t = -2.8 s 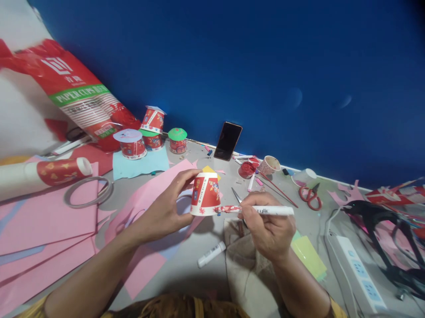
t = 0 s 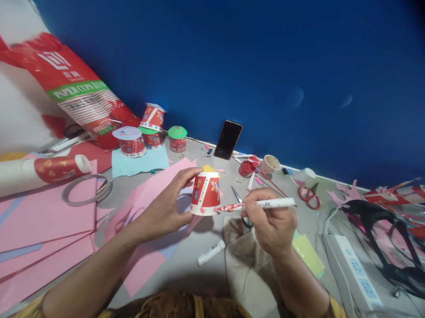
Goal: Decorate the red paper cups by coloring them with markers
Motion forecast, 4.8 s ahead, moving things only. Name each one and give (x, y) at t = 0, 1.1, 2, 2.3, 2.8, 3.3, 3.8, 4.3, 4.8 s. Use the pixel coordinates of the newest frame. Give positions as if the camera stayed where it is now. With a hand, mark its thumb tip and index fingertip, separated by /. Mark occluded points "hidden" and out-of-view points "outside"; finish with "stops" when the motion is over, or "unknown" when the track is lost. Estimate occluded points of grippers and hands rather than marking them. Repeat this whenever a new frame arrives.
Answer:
white acrylic marker with red tip: (256, 205) (242, 209) (252, 227) (251, 225) (271, 213) (265, 218) (262, 219) (265, 216) (265, 216)
left hand: (199, 208)/(204, 172) (211, 209)/(210, 166) (195, 203)/(212, 165) (198, 204)/(212, 166) (203, 204)/(205, 166) (205, 206)/(206, 167) (207, 206)/(205, 167) (208, 206)/(205, 167) (207, 209)/(208, 169)
right hand: (246, 198)/(242, 209) (231, 211)/(228, 207) (235, 219)/(226, 223) (233, 218)/(225, 224) (258, 208)/(251, 207) (248, 212)/(242, 218) (246, 212)/(239, 218) (250, 210)/(243, 218) (248, 210)/(244, 217)

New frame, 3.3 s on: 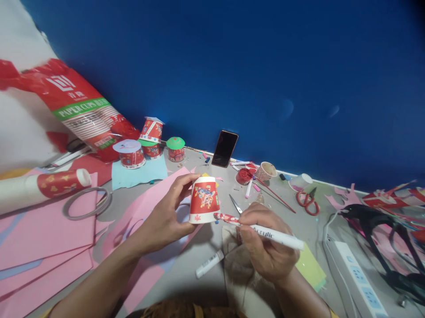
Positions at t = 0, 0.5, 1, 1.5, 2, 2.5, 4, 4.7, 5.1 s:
red patterned paper cup: (205, 200) (204, 200) (204, 200) (205, 203) (205, 203) (205, 204) (203, 195) (221, 211) (211, 210)
white acrylic marker with red tip: (258, 230) (255, 230) (258, 227) (258, 228) (257, 231) (260, 231) (246, 210) (249, 231) (254, 242)
left hand: (203, 217)/(202, 178) (204, 217)/(202, 178) (205, 217)/(202, 178) (205, 220)/(204, 180) (205, 221)/(204, 180) (204, 221)/(205, 181) (206, 213)/(196, 173) (215, 229)/(218, 188) (202, 224)/(218, 191)
right hand: (242, 223)/(236, 230) (240, 224)/(233, 230) (243, 222)/(237, 229) (242, 221)/(238, 229) (241, 226)/(237, 233) (243, 226)/(240, 234) (227, 215)/(231, 206) (239, 230)/(236, 227) (242, 236)/(235, 237)

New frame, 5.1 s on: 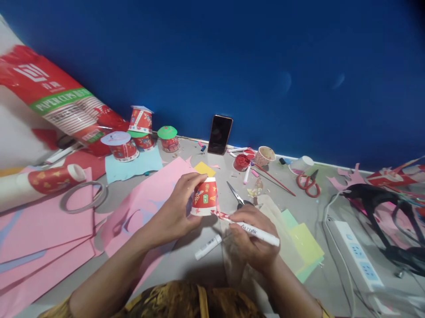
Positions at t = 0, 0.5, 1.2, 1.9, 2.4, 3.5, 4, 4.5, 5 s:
right hand: (233, 221)/(225, 222) (229, 221)/(221, 227) (230, 221)/(222, 227) (236, 219)/(229, 226) (236, 218)/(229, 226) (234, 220)/(226, 228) (238, 219)/(232, 226) (241, 218)/(235, 225) (238, 219)/(231, 228)

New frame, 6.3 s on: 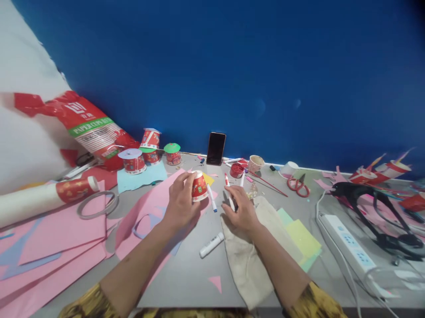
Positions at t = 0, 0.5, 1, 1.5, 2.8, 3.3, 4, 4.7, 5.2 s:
red patterned paper cup: (199, 186) (197, 179) (203, 183) (212, 191) (210, 204) (188, 175) (195, 182) stops
white acrylic marker with red tip: (230, 193) (229, 194) (234, 199) (230, 195) (225, 197) (231, 187) (224, 185) (255, 171) (245, 170)
left hand: (197, 199)/(197, 175) (199, 193)/(188, 170) (205, 194)/(195, 173) (211, 204)/(206, 178) (201, 218)/(211, 188) (190, 185)/(180, 165) (191, 190)/(188, 170) stops
right hand: (224, 204)/(222, 189) (231, 197)/(227, 186) (234, 196)/(228, 194) (221, 203)/(224, 202) (208, 227)/(218, 188) (231, 200)/(224, 183) (226, 193)/(218, 185) (253, 167)/(252, 173) (244, 174)/(246, 174)

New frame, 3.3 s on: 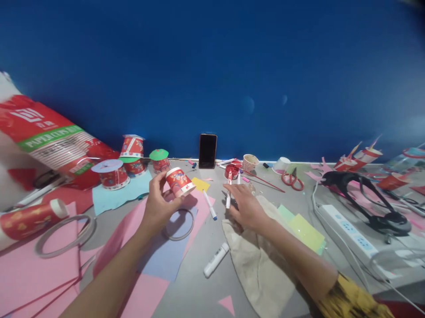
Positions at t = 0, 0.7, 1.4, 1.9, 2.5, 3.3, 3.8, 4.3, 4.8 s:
red patterned paper cup: (180, 183) (188, 190) (189, 191) (188, 191) (190, 191) (178, 186) (178, 184) (185, 188) (190, 192)
white acrylic marker with red tip: (229, 190) (221, 192) (252, 172) (241, 173) (244, 179) (235, 185) (248, 185) stops
white marker with blue end: (210, 205) (210, 205) (210, 205) (210, 205) (210, 205) (210, 205) (207, 211) (241, 189) (238, 198)
left hand: (183, 193)/(169, 173) (186, 199)/(180, 177) (186, 197)/(181, 179) (187, 196)/(179, 180) (190, 195)/(183, 181) (177, 189)/(167, 180) (179, 193)/(165, 178) (188, 199)/(176, 177) (192, 204)/(183, 179)
right hand: (229, 204)/(220, 187) (223, 197)/(214, 190) (248, 166)/(247, 172) (240, 174)/(241, 175) (247, 180)/(244, 180) (234, 184)/(232, 186) (206, 205)/(206, 206) (230, 190)/(229, 191) (231, 193)/(238, 201)

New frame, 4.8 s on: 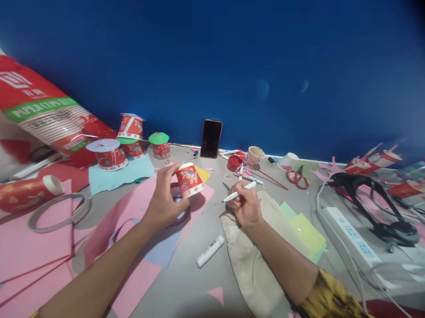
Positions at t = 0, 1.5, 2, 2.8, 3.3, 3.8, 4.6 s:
red patterned paper cup: (189, 180) (184, 175) (182, 176) (180, 177) (177, 184) (173, 192) (180, 198)
white marker with blue end: (240, 192) (250, 159) (243, 164) (250, 128) (211, 169) (201, 177) (210, 195)
left hand: (191, 193)/(183, 166) (186, 183)/(170, 163) unknown
right hand: (234, 186)/(240, 194) (237, 156)/(233, 166) (236, 159)/(228, 169) (241, 140)/(230, 159) (209, 178)/(206, 187) (205, 187)/(202, 198) (211, 198)/(206, 208)

